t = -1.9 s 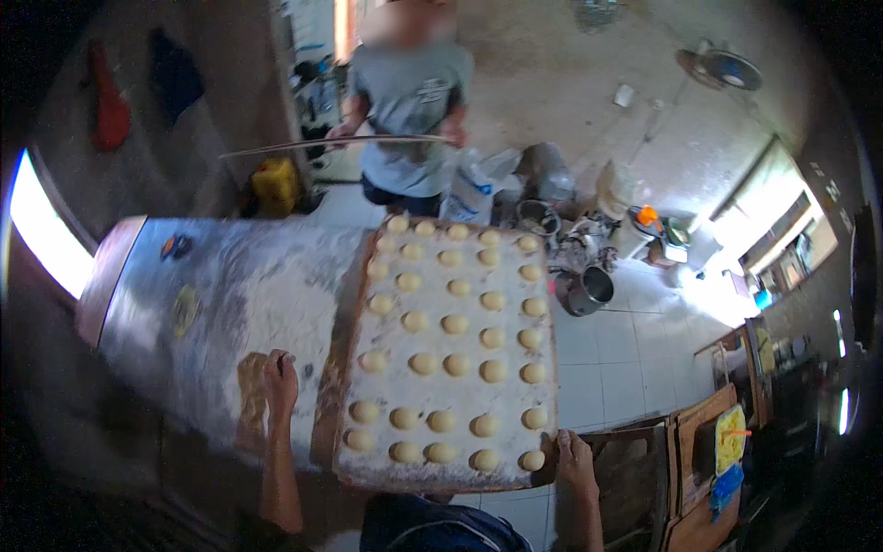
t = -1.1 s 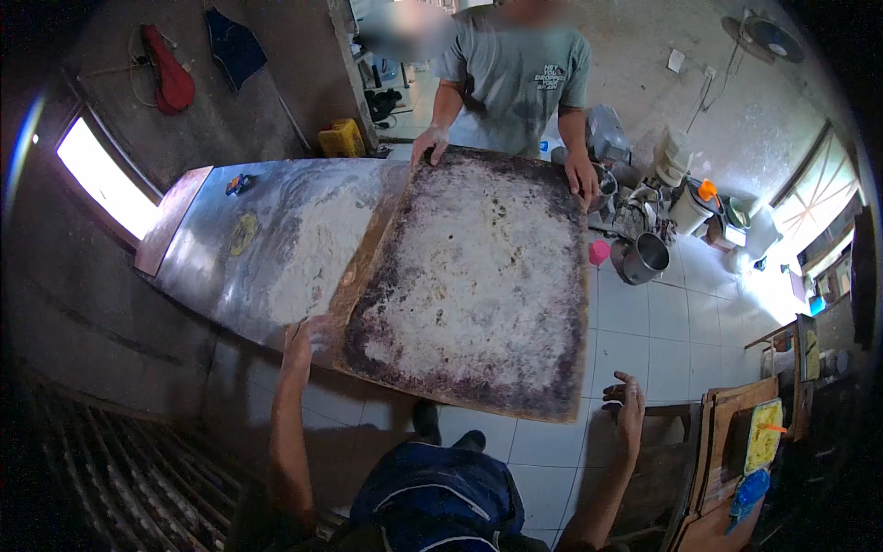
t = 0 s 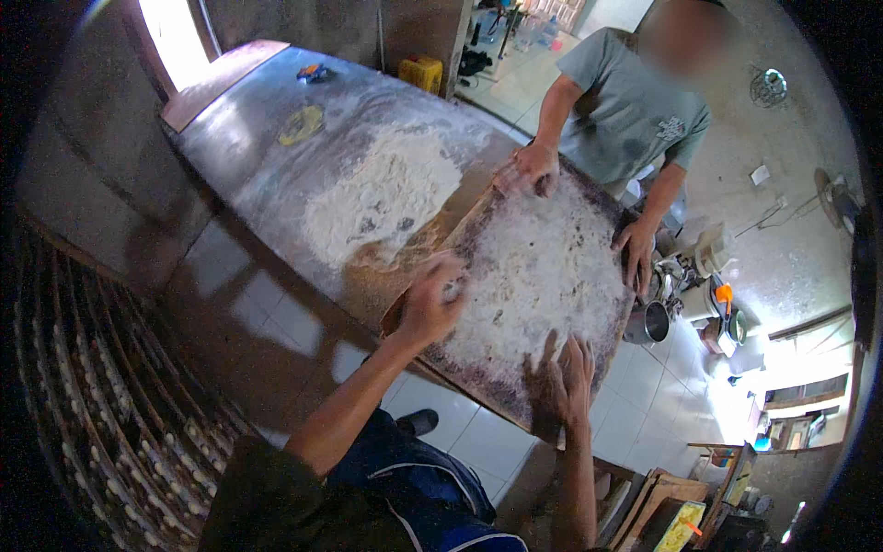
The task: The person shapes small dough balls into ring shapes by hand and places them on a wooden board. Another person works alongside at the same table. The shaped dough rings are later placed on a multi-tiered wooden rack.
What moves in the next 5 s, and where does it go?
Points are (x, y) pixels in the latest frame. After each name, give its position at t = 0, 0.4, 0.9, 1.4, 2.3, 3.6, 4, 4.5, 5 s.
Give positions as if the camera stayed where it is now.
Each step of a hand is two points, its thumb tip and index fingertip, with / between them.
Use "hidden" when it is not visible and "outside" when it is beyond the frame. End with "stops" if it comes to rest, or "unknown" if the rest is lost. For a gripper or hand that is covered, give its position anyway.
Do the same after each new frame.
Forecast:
dough piece: hidden hidden hidden (400, 257) (362, 215) (441, 320) (431, 340) (409, 320) (410, 318)
left hand: (468, 288)/(465, 264) (329, 385)/(334, 377) (427, 304)/(424, 284) (338, 243)/(336, 222) (354, 209)/(357, 208) (441, 293)/(447, 304) (418, 303)/(420, 322) (392, 297)/(386, 289) (413, 303)/(414, 285)
right hand: (552, 365)/(570, 338) (443, 484)/(436, 467) (457, 343)/(457, 321) (391, 257)/(401, 248) (354, 216)/(382, 198) (462, 309)/(443, 326) (448, 332)/(432, 340) (408, 329)/(415, 320) (474, 359)/(490, 347)

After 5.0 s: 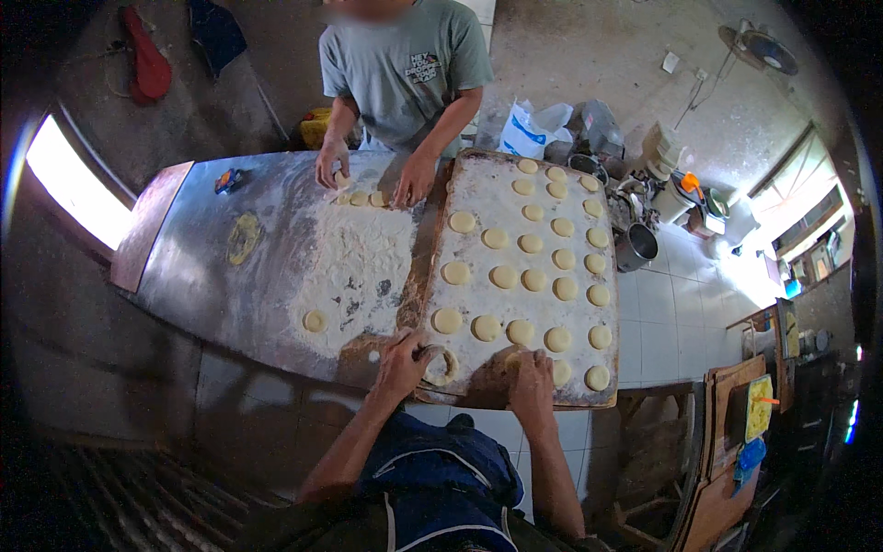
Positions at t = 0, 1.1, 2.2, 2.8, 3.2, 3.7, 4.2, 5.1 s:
dough piece: (516, 362) (342, 282) (425, 321) (453, 353) (450, 358) (445, 363) (448, 321) (447, 322)
dough piece: (486, 327) (486, 327) (486, 327) (486, 327) (486, 327) (486, 327) (423, 308) (332, 279)
left hand: (435, 351)/(427, 335) (345, 289)/(345, 283) (413, 304)/(415, 312) (439, 337)/(440, 325) (436, 337)/(437, 343) (426, 340)/(424, 332) (444, 313)/(435, 301) (316, 303)/(313, 297)
right hand: (515, 371)/(523, 353) (355, 286)/(360, 276) (446, 296)/(435, 316) (452, 338)/(452, 344) (457, 354)/(451, 363) (447, 355)/(446, 350) (494, 338)/(501, 313) (347, 277)/(353, 269)

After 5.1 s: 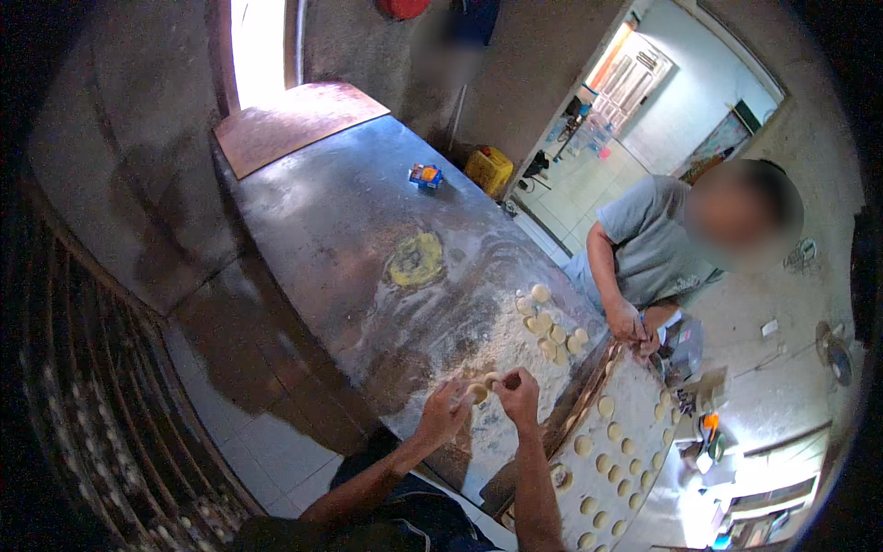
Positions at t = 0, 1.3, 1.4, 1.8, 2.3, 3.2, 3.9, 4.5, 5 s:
dough piece: (491, 382) (506, 422) (505, 425) (510, 459) (517, 503) (550, 517) (556, 521) stops
dough piece: (588, 506) (588, 506) (588, 506) (588, 506) (588, 506) (588, 506) (520, 399) (506, 419) (518, 449)
left hand: (471, 399)/(468, 388) (499, 410)/(501, 409) (503, 402)/(505, 408) (523, 426)/(528, 430) (501, 475)/(501, 475) (548, 503)/(549, 490) (458, 445)/(452, 438) (505, 415)/(503, 406) (509, 447)/(520, 430)
right hand: (495, 383)/(505, 380) (517, 413)/(504, 417) (520, 410)/(509, 411) (537, 434)/(536, 423) (542, 510)/(524, 506) (570, 516)/(593, 505) (516, 403)/(524, 391) (500, 424)/(514, 421) (529, 447)/(529, 434)

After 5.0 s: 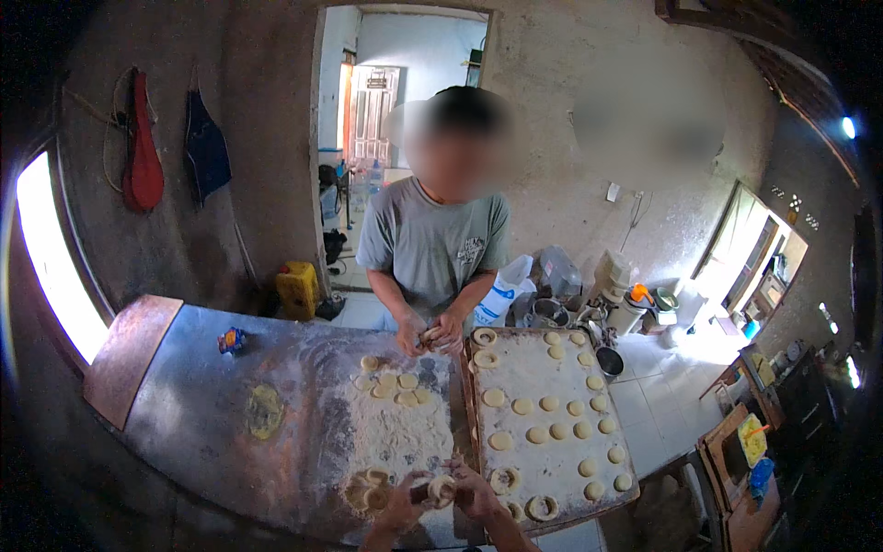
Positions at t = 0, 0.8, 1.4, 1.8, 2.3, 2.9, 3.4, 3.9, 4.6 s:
dough piece: (441, 490) (509, 491) (536, 505) (543, 505) (535, 478) stops
dough piece: (593, 490) (593, 490) (593, 490) (593, 490) (591, 490) (537, 522) (400, 464) (414, 473) (468, 482)
dough ball: (588, 468) (588, 468) (588, 468) (588, 468) (588, 468) (523, 467) (384, 492) stops
left hand: (434, 493)/(432, 475) (488, 472)/(495, 477) (521, 494)/(517, 489) (514, 486)/(508, 478) (530, 471)/(522, 458) (517, 475)/(514, 463) (390, 485)/(380, 478) (409, 474)/(409, 470) (455, 477)/(453, 473)
right hand: (453, 480)/(445, 470) (520, 472)/(504, 486) (548, 501)/(538, 507) (556, 496)/(547, 492) (584, 495)/(593, 481) (540, 526)/(534, 518) (407, 462)/(412, 454) (420, 479)/(427, 462) (471, 473)/(465, 471)

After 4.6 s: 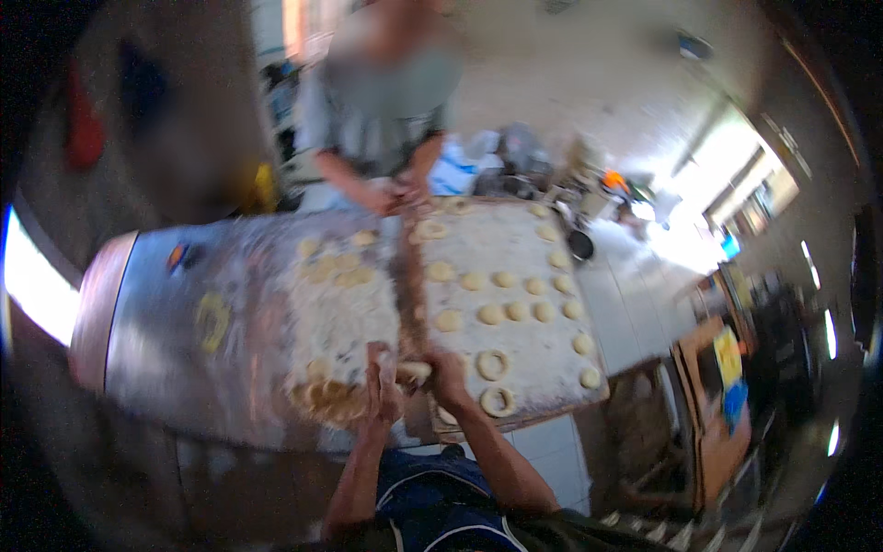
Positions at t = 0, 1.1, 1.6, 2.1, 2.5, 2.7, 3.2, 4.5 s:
dough piece: (411, 370) (508, 409) (534, 406) (530, 399) stops
dough piece: (589, 377) (589, 377) (589, 377) (574, 375) (561, 374) (413, 363) (362, 359) (428, 373)
left hand: (396, 365)/(395, 360) (486, 403)/(482, 399) (512, 391)/(504, 384) (523, 394)/(516, 382) (479, 413)/(473, 396) (398, 415)/(391, 407) (353, 372)/(349, 365) (413, 362)/(420, 362)
right hand: (415, 359)/(410, 357) (529, 410)/(518, 406) (539, 418)/(537, 402) (576, 381)/(585, 365) (551, 379)/(554, 370) (422, 366)/(420, 355) (377, 363)/(383, 351) (434, 359)/(433, 371)

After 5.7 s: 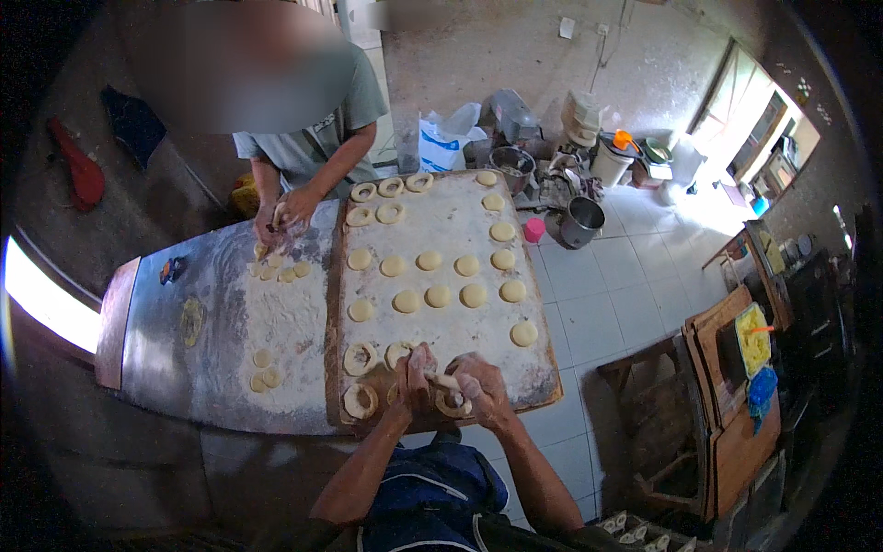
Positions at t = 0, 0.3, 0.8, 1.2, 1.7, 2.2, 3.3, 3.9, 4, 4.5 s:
dough piece: (443, 381) (449, 354) stops
dough piece: (523, 333) (523, 333) (521, 337) (300, 332) (289, 349) (277, 361) (411, 386) (486, 404) (496, 398) (499, 392)
left hand: (431, 367)/(427, 349) (439, 340)/(430, 324) (409, 369)/(399, 356) (298, 396)/(294, 394) (287, 355)/(289, 348) (280, 366)/(278, 349) (395, 363)/(401, 360) (476, 374)/(472, 388) (481, 367)/(477, 371) (499, 383)/(492, 370)
right hand: (446, 385)/(454, 374) (488, 368)/(513, 333) (509, 339)/(516, 330) (314, 327)/(312, 320) (306, 354)/(309, 339) (284, 340)/(286, 337) (413, 374)/(418, 385) (503, 397)/(481, 410) (496, 403)/(496, 396) (513, 399)/(533, 377)

